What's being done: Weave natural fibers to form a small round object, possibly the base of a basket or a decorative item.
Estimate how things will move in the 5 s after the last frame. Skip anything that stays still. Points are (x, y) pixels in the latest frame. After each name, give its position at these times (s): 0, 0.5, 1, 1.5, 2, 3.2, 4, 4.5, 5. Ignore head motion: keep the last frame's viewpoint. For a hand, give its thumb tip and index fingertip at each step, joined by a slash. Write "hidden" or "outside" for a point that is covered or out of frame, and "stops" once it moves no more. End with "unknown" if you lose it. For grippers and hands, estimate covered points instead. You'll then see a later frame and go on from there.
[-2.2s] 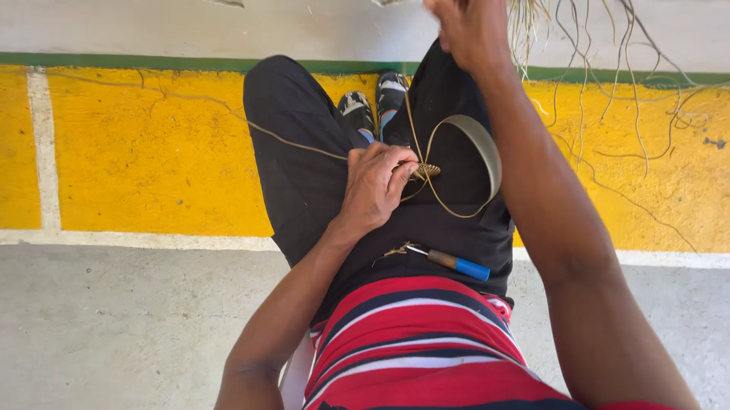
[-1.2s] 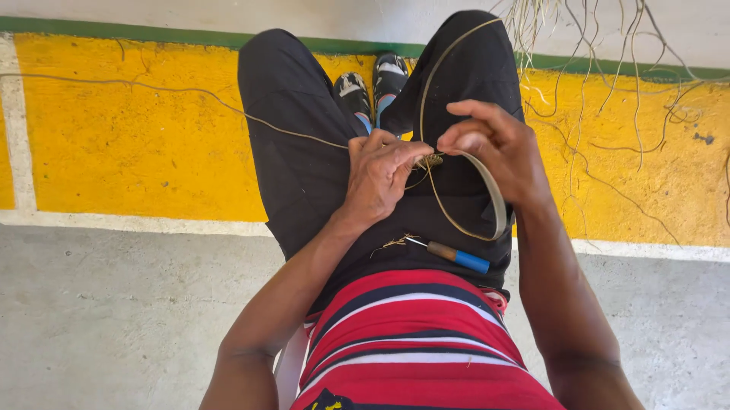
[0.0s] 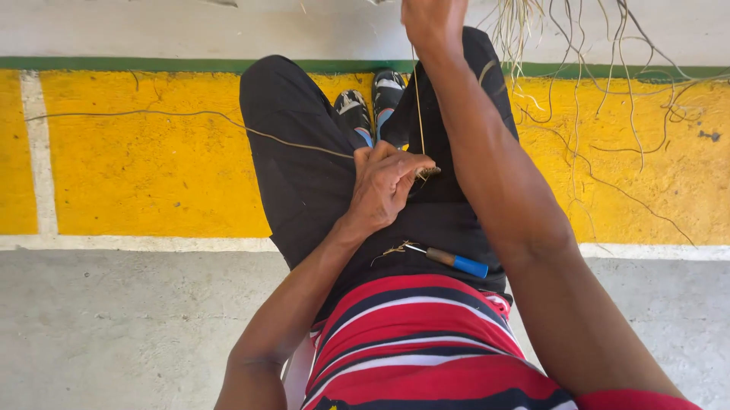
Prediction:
small round woven fiber piece: (425, 171) (418, 166) (419, 168) (423, 168) (414, 167) (427, 177) (427, 185) (428, 183) (406, 167)
long tan weaving fiber strand: (419, 108) (448, 95) (392, 117) (391, 114) (411, 103) (487, 236) (459, 200) (425, 127) (435, 91)
left hand: (416, 169)/(429, 160) (414, 152)/(416, 147) (410, 149)/(420, 141) (421, 173)/(417, 156) (417, 168)/(419, 148) (417, 173)/(432, 158) (419, 179)/(435, 169) (422, 182)/(435, 174) (403, 158)/(409, 152)

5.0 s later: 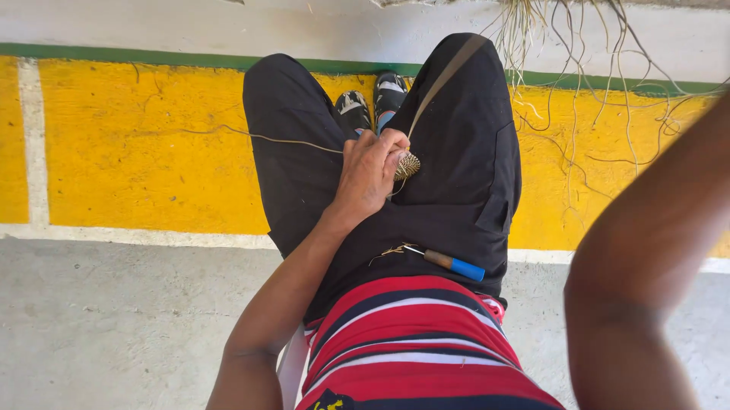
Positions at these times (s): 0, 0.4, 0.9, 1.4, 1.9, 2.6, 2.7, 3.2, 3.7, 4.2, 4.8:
small round woven fiber piece: (405, 165) (403, 168) (402, 167) (401, 167) (410, 167) (414, 175) (414, 178) (410, 193) (417, 191) (425, 183) (427, 175)
long tan weaving fiber strand: (436, 89) (393, 106) (473, 114) (481, 102) (510, 197) (462, 203) (465, 214) (477, 220) (485, 170) (498, 190) (471, 212)
left hand: (403, 156)/(408, 150) (408, 153)/(410, 155) (398, 156)/(410, 138) (392, 161)/(412, 141) (406, 185)/(427, 169) (402, 184)/(425, 161) (404, 193)/(428, 169) (406, 204)/(392, 196) (411, 188)/(415, 181) (417, 180)/(425, 172) (420, 174)/(432, 167)
right hand: (728, 23)/(676, 30) (419, 182)/(414, 181) (421, 168)/(422, 162) (417, 164)/(415, 160) (417, 159)/(404, 155) (438, 167)/(435, 158) (427, 194)/(427, 178) (431, 206)/(428, 195) (434, 194)/(433, 185) (438, 162)/(435, 145) (448, 166)/(441, 156)

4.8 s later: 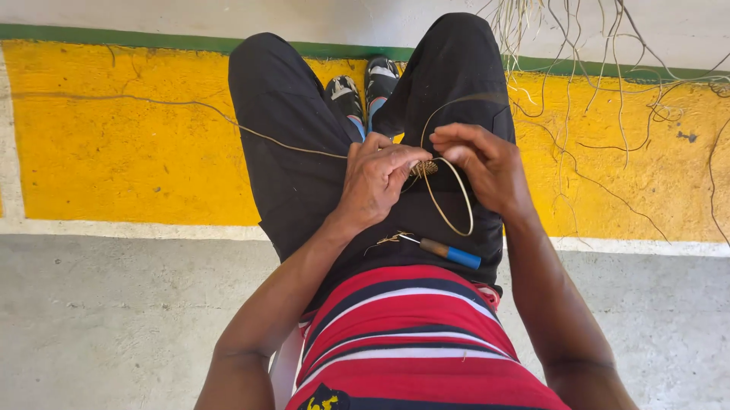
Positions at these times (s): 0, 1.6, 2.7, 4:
small round woven fiber piece: (422, 167) (416, 170) (413, 171) (424, 185)
long tan weaving fiber strand: (468, 205) (460, 109) (412, 105) (482, 222)
left hand: (414, 166)/(427, 159) (410, 157)/(417, 154) (410, 165)/(417, 152) (414, 195)/(433, 172)
right hand: (444, 157)/(436, 147) outside (435, 170)/(440, 165) (427, 177)/(424, 171)

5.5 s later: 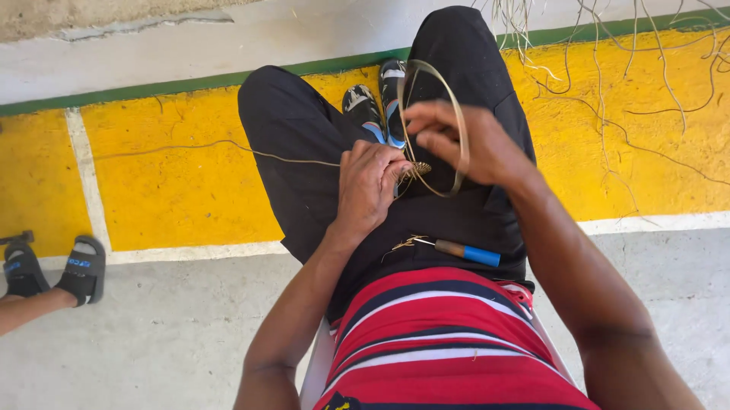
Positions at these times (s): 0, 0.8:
long tan weaving fiber strand: (459, 120) (480, 208)
left hand: (407, 163)/(405, 160) (409, 170)/(421, 159)

